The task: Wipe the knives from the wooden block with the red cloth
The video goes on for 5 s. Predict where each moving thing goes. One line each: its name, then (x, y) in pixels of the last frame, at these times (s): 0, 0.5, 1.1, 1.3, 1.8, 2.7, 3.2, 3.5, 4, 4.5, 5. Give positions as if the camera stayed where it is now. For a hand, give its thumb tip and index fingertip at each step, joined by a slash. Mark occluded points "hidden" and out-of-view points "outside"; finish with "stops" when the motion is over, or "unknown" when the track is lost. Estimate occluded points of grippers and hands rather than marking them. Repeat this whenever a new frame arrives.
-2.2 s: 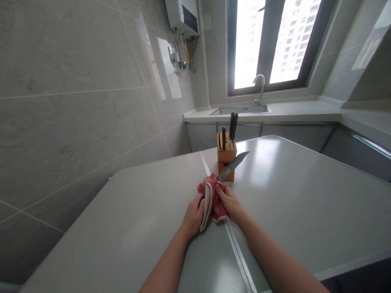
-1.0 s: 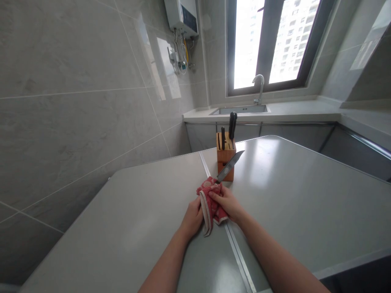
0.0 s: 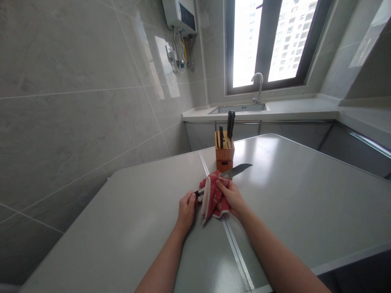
red cloth with white trim: (213, 196) (214, 197) (214, 198) (215, 196) (219, 192) (222, 190) (223, 188) (225, 186) (228, 185) (220, 192) (216, 204)
large knife with steel and black handle: (224, 177) (223, 178) (218, 182) (215, 183) (210, 184) (203, 184) (201, 184) (200, 184) (184, 176) (174, 172) (177, 159)
left hand: (194, 193)/(195, 203) (200, 196)/(200, 204) (196, 192)/(196, 202) (192, 190)/(192, 200) (186, 188)/(186, 197) (179, 187)/(179, 199) (177, 188)/(179, 200) (176, 188)/(179, 200) (164, 189)/(168, 199) (159, 189)/(165, 200) (151, 172)/(159, 184)
right hand: (217, 180)/(215, 179) (214, 183)/(214, 181) (215, 182)/(215, 180) (218, 180)/(217, 179) (223, 176)/(222, 176) (228, 174)/(226, 173) (229, 173)/(229, 172) (234, 171)/(233, 170) (239, 170)/(236, 170) (226, 174)/(222, 175) (217, 183)/(212, 185)

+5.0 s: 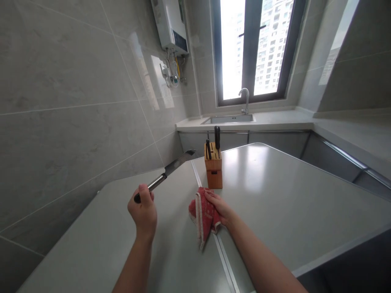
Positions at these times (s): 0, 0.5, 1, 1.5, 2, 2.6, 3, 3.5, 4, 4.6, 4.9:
large knife with steel and black handle: (167, 172) (182, 156) (190, 151) (193, 148) (198, 142) (203, 153) stops
slim black-handled knife: (209, 151) (209, 151) (209, 151) (209, 151) (209, 151) (209, 151) (209, 151) (209, 151) (208, 134) (163, 175) (180, 187)
left hand: (141, 186)/(149, 196) (166, 152)/(161, 171) (178, 142)/(176, 159) (183, 137)/(178, 155) (196, 124)/(190, 134) (209, 139)/(199, 149) (208, 142)/(201, 153) (214, 143)/(207, 143) (214, 121)/(209, 124) (135, 174)/(140, 177) (167, 198)/(167, 194)

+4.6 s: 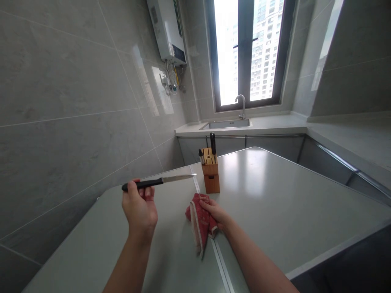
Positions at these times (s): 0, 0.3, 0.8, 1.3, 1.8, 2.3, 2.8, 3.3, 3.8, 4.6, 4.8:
red cloth with white trim: (201, 219) (200, 220) (200, 216) (199, 216) (197, 213) (197, 213) (198, 212) (199, 211) (204, 208) (210, 204) (212, 203)
slim black-handled knife: (161, 181) (178, 192) (187, 193) (188, 194) (198, 200) (197, 202) (197, 201) (195, 204) stops
left hand: (135, 179)/(139, 182) (165, 202)/(165, 199) (179, 211)/(179, 204) (179, 211)/(181, 203) (187, 214)/(190, 205) (189, 214)/(192, 211) (189, 213)/(191, 211) (186, 211)/(189, 213) (185, 210)/(186, 213) stops
right hand: (201, 201)/(197, 201) (200, 201)/(196, 201) (199, 200)/(197, 199) (200, 198)/(200, 196) (198, 200)/(198, 197) (198, 200)/(196, 198) (200, 197)/(199, 197) (203, 195)/(202, 195) (208, 190)/(208, 190) (217, 187)/(217, 188) (220, 186)/(219, 188)

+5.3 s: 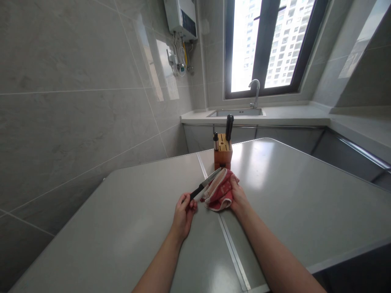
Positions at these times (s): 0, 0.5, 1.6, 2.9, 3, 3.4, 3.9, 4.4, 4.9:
red cloth with white trim: (220, 190) (214, 196) (211, 200) (211, 199) (210, 199) (211, 203) stops
slim black-handled knife: (203, 185) (202, 183) (212, 187) (213, 185) (212, 185) (210, 182) (213, 186) stops
left hand: (189, 195)/(191, 197) (191, 195)/(193, 194) (204, 201)/(206, 201) (201, 200)/(204, 205) (200, 199)/(203, 203) (198, 199)/(202, 197) (200, 200)/(202, 198) (201, 200)/(204, 199) (199, 199)/(203, 203)
right hand: (230, 175)/(228, 177) (219, 179)/(217, 179) (211, 187)/(209, 185) (214, 186)/(212, 184) (213, 188)/(212, 184) (210, 192)/(208, 184) (209, 194)/(208, 188) (213, 190)/(213, 185) (212, 191)/(212, 185)

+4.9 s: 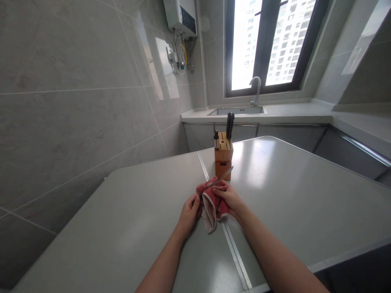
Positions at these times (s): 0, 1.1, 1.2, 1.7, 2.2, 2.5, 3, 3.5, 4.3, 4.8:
red cloth with white trim: (212, 203) (212, 203) (212, 203) (212, 204) (212, 206) stops
slim black-handled knife: (214, 184) (213, 183) (212, 184) (212, 185) (218, 188) (219, 188) (222, 195) (222, 196) (219, 189) (214, 186)
right hand: (213, 190)/(213, 184) (213, 190)/(211, 184) (212, 191)/(211, 184) (212, 191)/(211, 184) (210, 197)/(206, 189) (212, 201)/(208, 189) (217, 205)/(208, 191) (216, 206)/(209, 193) (214, 195)/(213, 188) (207, 199)/(205, 192)

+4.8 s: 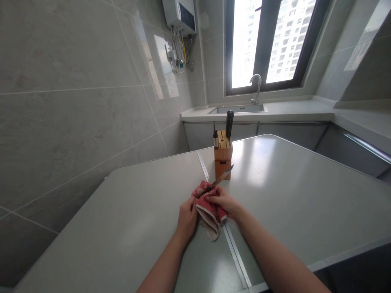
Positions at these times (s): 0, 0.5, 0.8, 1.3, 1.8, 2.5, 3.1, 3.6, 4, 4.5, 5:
red cloth with white trim: (210, 208) (210, 205) (210, 203) (210, 204) (210, 207) (210, 201) (211, 201) (209, 207) (208, 208) (209, 207) (211, 200)
left hand: (199, 200)/(204, 202) (196, 198)/(201, 207) (200, 199)/(203, 204) (203, 202)/(203, 203) (203, 203)/(206, 201) (200, 200)/(202, 207) (201, 200)/(203, 207) (203, 202)/(204, 210) (202, 201)/(204, 210) (201, 200)/(201, 211) (200, 199)/(199, 212)
right hand: (206, 198)/(205, 191) (210, 189)/(208, 182) (212, 185)/(210, 181) (211, 189)/(209, 184) (207, 195)/(205, 187) (213, 186)/(213, 181) (215, 181)/(213, 180) (207, 193)/(204, 189) (204, 197)/(202, 193) (206, 193)/(205, 190) (215, 182)/(212, 181)

